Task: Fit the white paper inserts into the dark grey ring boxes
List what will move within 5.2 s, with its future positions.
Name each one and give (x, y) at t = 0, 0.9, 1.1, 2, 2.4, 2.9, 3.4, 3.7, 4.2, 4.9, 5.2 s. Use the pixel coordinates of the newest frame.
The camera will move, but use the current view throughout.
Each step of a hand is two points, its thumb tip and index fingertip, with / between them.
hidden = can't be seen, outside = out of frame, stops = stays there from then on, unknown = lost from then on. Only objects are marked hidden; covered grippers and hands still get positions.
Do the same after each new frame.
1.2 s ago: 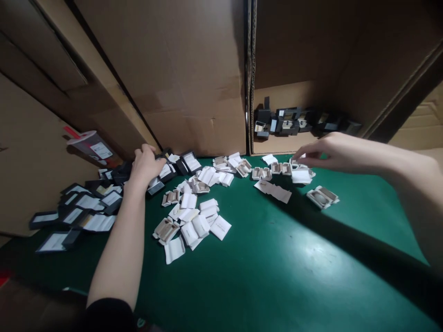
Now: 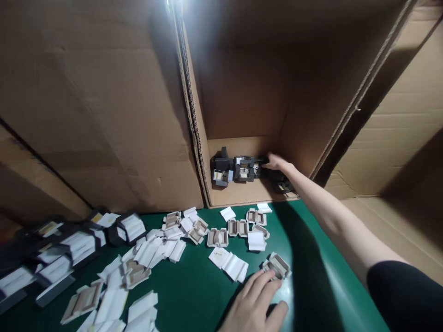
dark grey hinged ring box: (265, 168) (289, 201) (303, 219) (288, 270) (291, 296) (280, 292) (281, 298) (282, 296) (280, 298) (275, 284) (280, 291)
flat white paper lid insert: (236, 268) (236, 268) (236, 268) (236, 268) (244, 266) (245, 276) (273, 292) (272, 294) (286, 324) (291, 287) (278, 287)
dark grey hinged ring box: (280, 183) outside stops
left hand: (276, 307)/(281, 303) (278, 323)/(283, 308) (279, 323)/(284, 313) (237, 274)/(247, 268) (243, 270)/(243, 270) (240, 270)/(242, 269) (269, 311)/(272, 307) (268, 312)/(272, 310) outside (261, 304)/(268, 301) (271, 312)/(271, 303)
right hand: (263, 164)/(265, 159) (289, 210)/(287, 201) (301, 227)/(300, 219) (291, 290)/(292, 277) outside/(306, 326) (284, 328)/(283, 315) (297, 317)/(292, 316) (301, 315)/(287, 317) outside/(292, 325) (307, 302)/(303, 304) (301, 308)/(284, 303)

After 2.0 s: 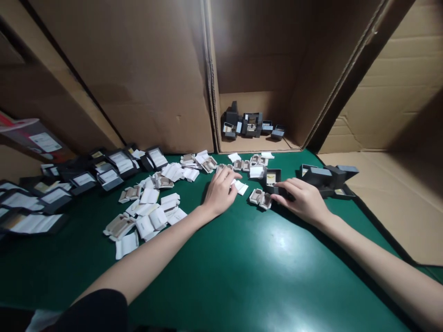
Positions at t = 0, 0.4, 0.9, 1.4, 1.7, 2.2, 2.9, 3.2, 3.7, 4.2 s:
dark grey hinged ring box: (275, 183) (272, 188) (265, 193) (265, 189) stops
flat white paper lid insert: (240, 187) (240, 186) (240, 185) (260, 192) (259, 193) (266, 205) (274, 187) (265, 189) stops
left hand: (234, 184)/(242, 181) (239, 184)/(239, 185) (236, 177)/(238, 178) (255, 198)/(258, 198) (254, 198)/(257, 198) (255, 208)/(262, 210) (250, 203)/(256, 201) (257, 204)/(258, 203) stops
right hand: (274, 196)/(277, 189) (272, 212)/(280, 206) (265, 213)/(266, 209) (275, 202)/(271, 200) (278, 200)/(267, 201) (274, 206)/(269, 199) (284, 193)/(281, 194) (279, 198)/(267, 194) stops

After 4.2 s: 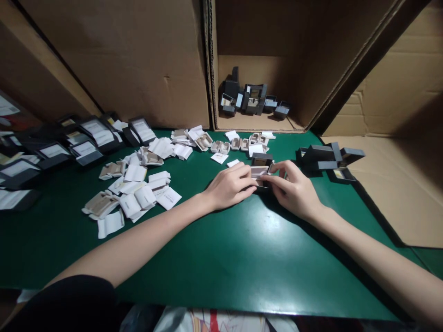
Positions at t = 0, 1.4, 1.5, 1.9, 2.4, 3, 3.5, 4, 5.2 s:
dark grey hinged ring box: (261, 171) (263, 171) (263, 172) (264, 171) (264, 170) (264, 171) (263, 171) (246, 160) (246, 162)
flat white paper lid insert: (260, 172) (261, 171) (261, 171) (262, 170) (262, 169) (262, 169) (261, 173) (246, 157) (246, 159)
folded white paper tray insert: (255, 179) (255, 179) (255, 179) (255, 179) (255, 179) (255, 179) (255, 179) (255, 179) (273, 173)
left hand: (255, 187)/(257, 186) (254, 188)/(255, 187) (255, 188)/(254, 187) (250, 187)/(254, 188) (250, 188)/(255, 187) (251, 189)/(255, 187) (248, 189)/(256, 184) (242, 180)/(243, 175) (243, 180)/(241, 175)
right hand: (275, 182)/(262, 178) (271, 187)/(258, 180) (272, 186)/(258, 181) (271, 186)/(259, 180) (272, 186)/(262, 176) (273, 185)/(266, 171) (273, 186)/(266, 169) (275, 178)/(265, 166) (279, 170)/(277, 166)

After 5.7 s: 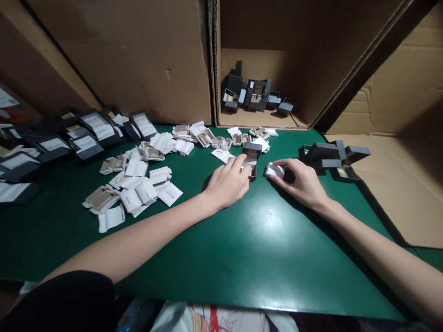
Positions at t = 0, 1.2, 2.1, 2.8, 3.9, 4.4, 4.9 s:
dark grey hinged ring box: (251, 159) (266, 164) (264, 165) (267, 163) hidden hidden hidden
flat white paper lid insert: (251, 157) (266, 160) (264, 159) (268, 160) hidden hidden hidden
folded white paper tray insert: (275, 171) (271, 172) (265, 174) (262, 175) (263, 177) stops
left hand: (245, 177)/(245, 173) (257, 188)/(261, 180) (254, 181)/(256, 182) (250, 173)/(257, 176) (259, 178)/(262, 169) (261, 183)/(257, 179) (260, 182)/(261, 178)
right hand: (273, 176)/(274, 167) (273, 179)/(270, 177) (277, 179)/(266, 173) (276, 174)/(268, 172) (273, 186)/(272, 185) (272, 188)/(269, 188) (272, 187)/(269, 189)

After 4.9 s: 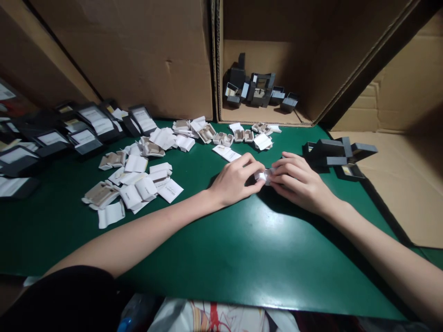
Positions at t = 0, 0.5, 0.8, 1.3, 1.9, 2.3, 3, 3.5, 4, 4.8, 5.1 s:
dark grey hinged ring box: hidden (277, 167) (277, 166) (278, 166) (280, 166) (278, 170) (275, 178) (269, 174) (266, 173) (261, 172) (263, 155)
folded white paper tray insert: (264, 176) (263, 174) (263, 174) (267, 172) (267, 173) (264, 174) (275, 180) (272, 178) (269, 176) (265, 173) (264, 163)
left hand: (262, 179)/(263, 175) (263, 178)/(259, 176) (263, 178)/(260, 174) (264, 179)/(259, 181) (261, 183)/(266, 181) (264, 186)/(266, 174) (268, 186)/(270, 180) (272, 187)/(262, 168) (270, 186)/(259, 175) (268, 185)/(266, 168) (264, 181)/(265, 179)
right hand: (274, 185)/(272, 187) (273, 181)/(273, 186) (275, 183)/(273, 186) (278, 182)/(274, 184) (274, 183)/(271, 181) (273, 180)/(268, 175) (276, 188)/(270, 177) (276, 185)/(270, 181) (275, 187)/(269, 181) (274, 180)/(270, 174) (276, 175)/(274, 174)

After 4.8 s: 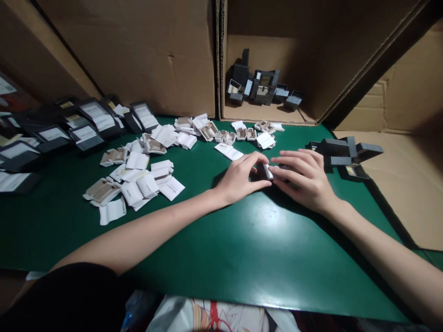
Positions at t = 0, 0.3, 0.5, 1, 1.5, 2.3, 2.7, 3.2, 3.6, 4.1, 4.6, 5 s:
dark grey hinged ring box: (264, 171) (265, 154) (262, 153) (262, 152) (262, 153) (271, 161) (271, 165) (270, 165) (271, 165) (265, 166) (268, 169) (267, 172)
flat white paper lid insert: hidden hidden hidden hidden (262, 149) (269, 155) (273, 159) (273, 159) (273, 158) hidden hidden hidden
folded white paper tray insert: (268, 172) (267, 161) (265, 160) (264, 159) (260, 160) (270, 170) (268, 172) (268, 172) (268, 173) (267, 183) stops
flat white paper lid insert: (235, 154) (235, 154) (235, 154) (235, 154) (235, 154) (235, 154) (230, 151) (247, 166) (254, 166) (264, 173) (266, 175) (270, 176)
left hand: (270, 184)/(269, 167) (266, 180)/(267, 178) (263, 175)/(270, 173) (262, 176)/(268, 171) (259, 179)/(267, 172) (263, 188)/(277, 186) (242, 169)/(246, 154) (241, 172)/(248, 157) (247, 167)/(252, 166) (262, 177)/(258, 177) (268, 193)/(268, 164) (266, 193)/(271, 153)
right hand: (276, 179)/(273, 174) (279, 174)/(276, 173) (279, 177)/(271, 173) (282, 177)/(269, 176) (277, 179)/(265, 163) (281, 177)/(275, 174) (280, 180)/(273, 177) (281, 181)/(275, 178) (280, 180)/(274, 177) (278, 187)/(270, 185) (280, 184)/(271, 186) (288, 181)/(277, 185)

